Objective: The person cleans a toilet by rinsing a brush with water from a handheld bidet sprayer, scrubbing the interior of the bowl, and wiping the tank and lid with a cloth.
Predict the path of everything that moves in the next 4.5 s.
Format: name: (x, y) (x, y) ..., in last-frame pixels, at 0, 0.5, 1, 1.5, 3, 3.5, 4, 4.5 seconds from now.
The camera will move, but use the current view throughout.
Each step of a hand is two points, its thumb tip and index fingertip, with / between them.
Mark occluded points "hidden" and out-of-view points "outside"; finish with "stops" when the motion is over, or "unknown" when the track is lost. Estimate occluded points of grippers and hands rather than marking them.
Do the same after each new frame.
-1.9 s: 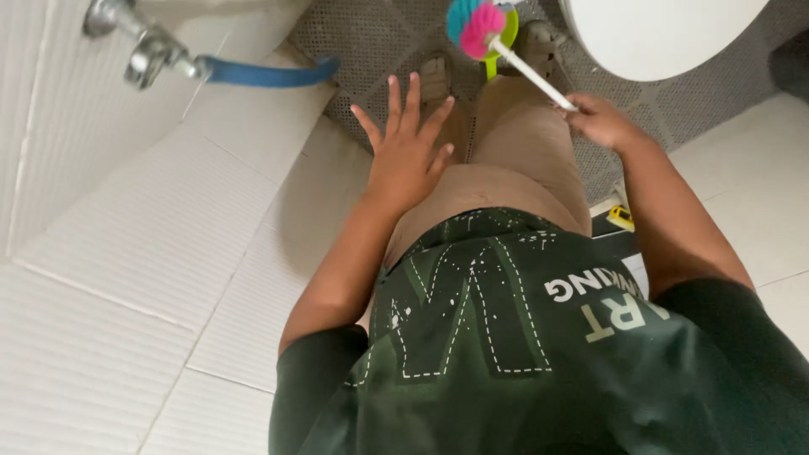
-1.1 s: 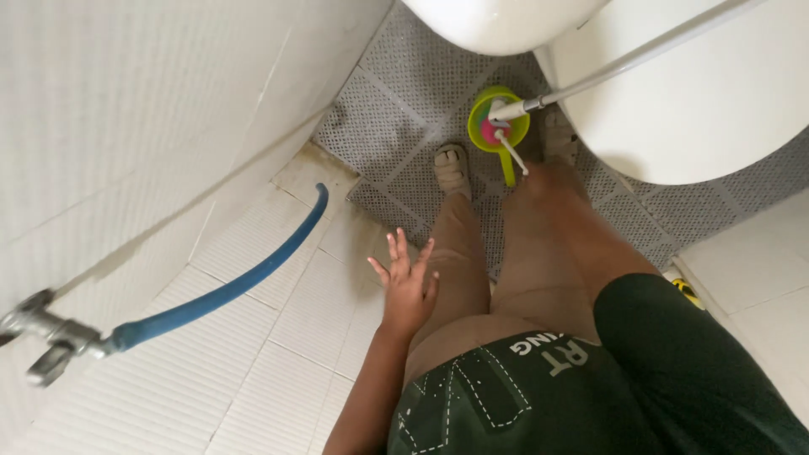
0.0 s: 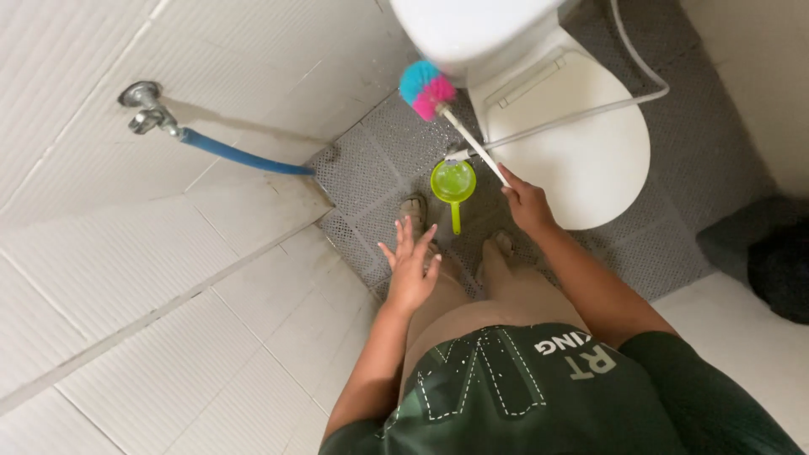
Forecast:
toilet brush with pink and blue bristles and white handle: (455, 123) (454, 94) (436, 102) (454, 117) (464, 116) (461, 109) (449, 90) (435, 62)
left hand: (437, 259)/(433, 228) (396, 247)/(387, 214) (348, 211)/(343, 171) (336, 205)/(331, 166) (330, 199)/(327, 164) (333, 205)/(330, 169) (345, 195)/(342, 154) (377, 191)/(370, 150)
right hand: (508, 192)/(504, 166) (507, 168)/(504, 141) (483, 174)/(481, 149) (490, 183)/(489, 159) (489, 149)/(486, 133) (483, 142)/(482, 128) (490, 139)/(486, 119) (489, 111)/(485, 89)

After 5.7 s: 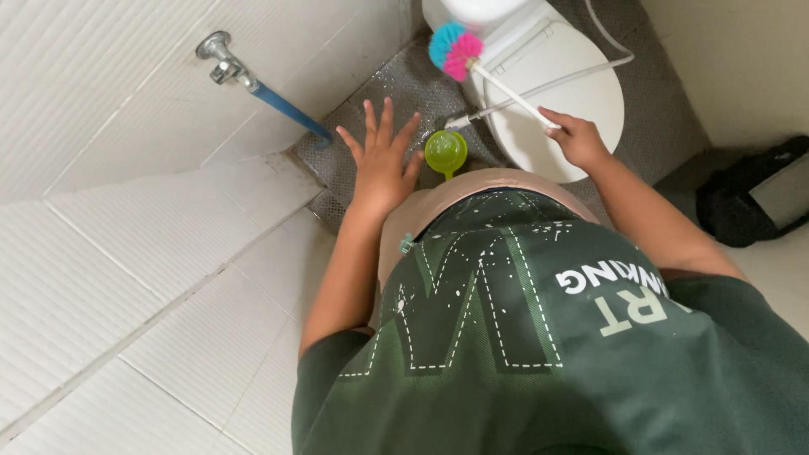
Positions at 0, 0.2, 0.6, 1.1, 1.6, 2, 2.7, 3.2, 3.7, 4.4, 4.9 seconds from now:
toilet brush with pink and blue bristles and white handle: (492, 80) (477, 68) (507, 86) (483, 84) (454, 73) (467, 78) (427, 34) (422, 31) (415, 24) (461, 69) (474, 70)
left hand: (420, 156)/(416, 118) (428, 157)/(427, 121) (432, 162)/(429, 126) (424, 168)/(421, 130) (396, 163)/(392, 128) (384, 153)/(380, 117) (372, 154)/(369, 119) (369, 154)/(369, 118) (376, 152)/(379, 118) (384, 153)/(385, 116) (392, 152)/(396, 113)
right hand: (542, 130)/(536, 107) (531, 119)/(525, 97) (551, 137)/(546, 114) (528, 126)/(521, 106) (498, 114)/(491, 94) (501, 115)/(496, 99) (465, 82)/(461, 66) (461, 80)/(457, 63) (461, 91)/(457, 70) (497, 123)/(494, 100) (511, 125)/(509, 102)

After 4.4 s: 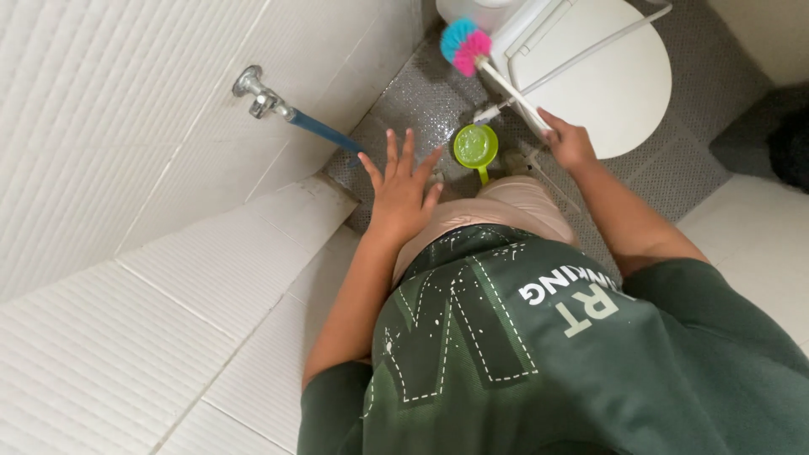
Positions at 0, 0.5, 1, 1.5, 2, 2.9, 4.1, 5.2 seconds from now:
toilet brush with pink and blue bristles and white handle: (497, 77) (513, 78) (522, 80) (537, 76) (542, 78) (503, 56) (501, 79) (456, 43)
left hand: (439, 189)/(438, 151) (448, 187)/(449, 148) (452, 185)/(455, 146) (452, 185)/(455, 148) (450, 183)/(454, 146) (455, 184)/(457, 145) (446, 198)/(443, 161) (443, 198)/(441, 162)
right hand: (540, 129)/(535, 105) (557, 132)/(553, 108) (562, 135)/(558, 112) (585, 134)/(581, 110) (591, 135)/(587, 110) (561, 117)/(557, 93) (551, 119)/(544, 98) (510, 94)/(504, 75)

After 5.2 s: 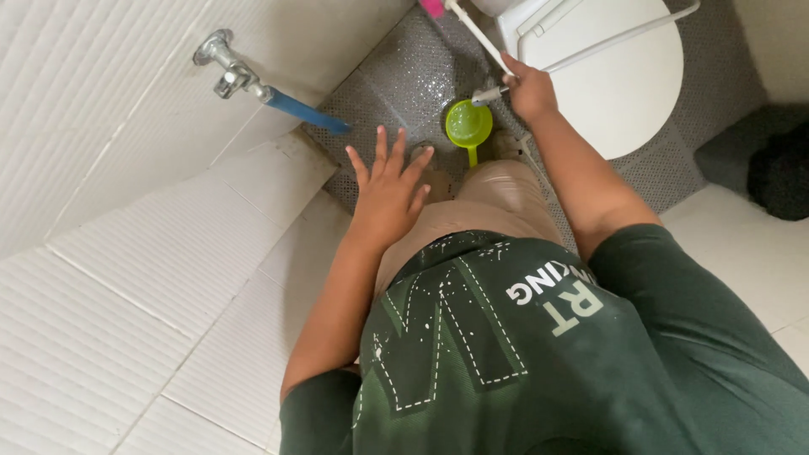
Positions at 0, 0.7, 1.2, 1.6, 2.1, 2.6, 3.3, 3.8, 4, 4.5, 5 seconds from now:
toilet brush with pink and blue bristles and white handle: (464, 19) (497, 52) (505, 49) (522, 69) (519, 37) (510, 22) (545, 45) (593, 64) (632, 73) (591, 91) (536, 97)
left hand: (426, 190)/(428, 151) (424, 192)/(427, 154) (437, 189)/(440, 152) (465, 195)/(472, 155) (483, 198)/(488, 157) (476, 199)/(478, 159) (486, 198)/(484, 157) (538, 219)/(536, 181) (536, 228)/(532, 192) (531, 246)/(526, 210) (496, 272)/(485, 239)
right hand: (512, 85)/(510, 62) (538, 113)/(536, 91) (555, 120)/(553, 97) (570, 132)/(567, 109) (568, 111)/(569, 87) (567, 98)/(567, 72) (609, 100)/(606, 78) (675, 102)/(668, 79) (705, 103)/(696, 81) (659, 124)/(655, 106) (602, 122)/(597, 105)

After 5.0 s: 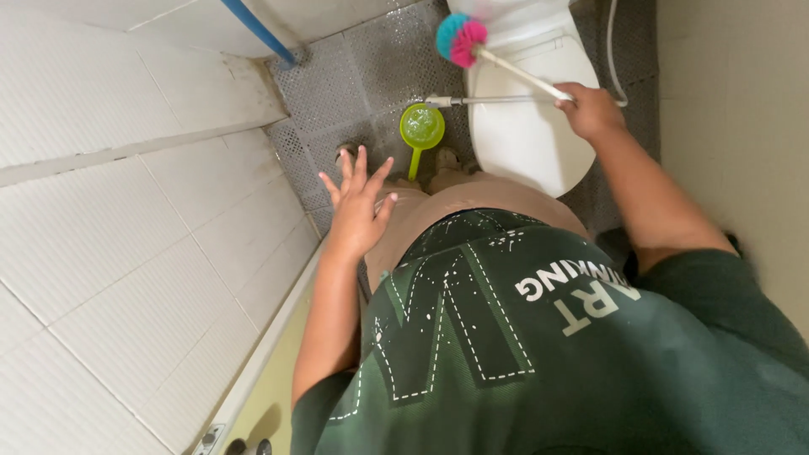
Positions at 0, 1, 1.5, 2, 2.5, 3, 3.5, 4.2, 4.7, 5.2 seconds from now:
toilet brush with pink and blue bristles and white handle: (499, 62) (443, 77) (410, 150) (420, 143) (394, 192) (424, 86) (519, 30) (558, 21) (550, 21) (533, 23)
left hand: (396, 199)/(392, 161) (352, 125)/(365, 91) (321, 162)/(335, 136) (309, 190)/(320, 173) (298, 205)/(311, 186) (300, 148)/(315, 122) (299, 99)/(311, 70) (355, 96)/(370, 68) (365, 100)/(383, 72) (356, 114)/(375, 86)
right hand: (554, 104)/(554, 88) (479, 144)/(484, 126) (429, 189)/(430, 176) (412, 172)/(414, 167) (403, 224)/(403, 215) (431, 172)/(434, 153) (494, 89)/(502, 74) (502, 73)/(524, 55) (496, 77)/(521, 59) (481, 70)/(508, 57)

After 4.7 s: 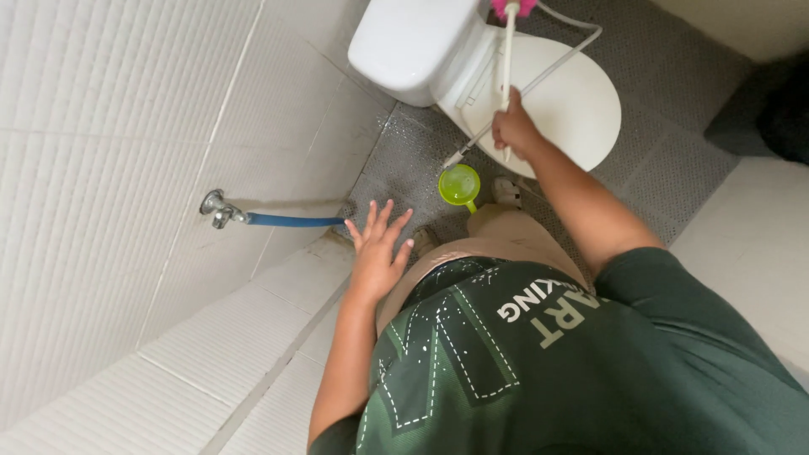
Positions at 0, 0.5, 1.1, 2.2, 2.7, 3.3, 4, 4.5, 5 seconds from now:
toilet brush with pink and blue bristles and white handle: (508, 53) (494, 64) (464, 129) (451, 130) (453, 108) (470, 89) (446, 124) (455, 104) (456, 89)
left hand: (410, 245)/(410, 214) (411, 260)/(411, 229) (402, 282)/(402, 252) (398, 194)/(396, 155) (387, 58)/(411, 18) (390, 50)/(415, 19) (388, 39)/(419, 12) stops
right hand: (494, 127)/(504, 95) (476, 130)/(491, 101) (454, 184)/(468, 156) (438, 183)/(446, 159) (438, 161)/(447, 140) (449, 151)/(463, 131) (436, 178)/(451, 152) (444, 163)/(460, 136) (438, 148)/(457, 123)

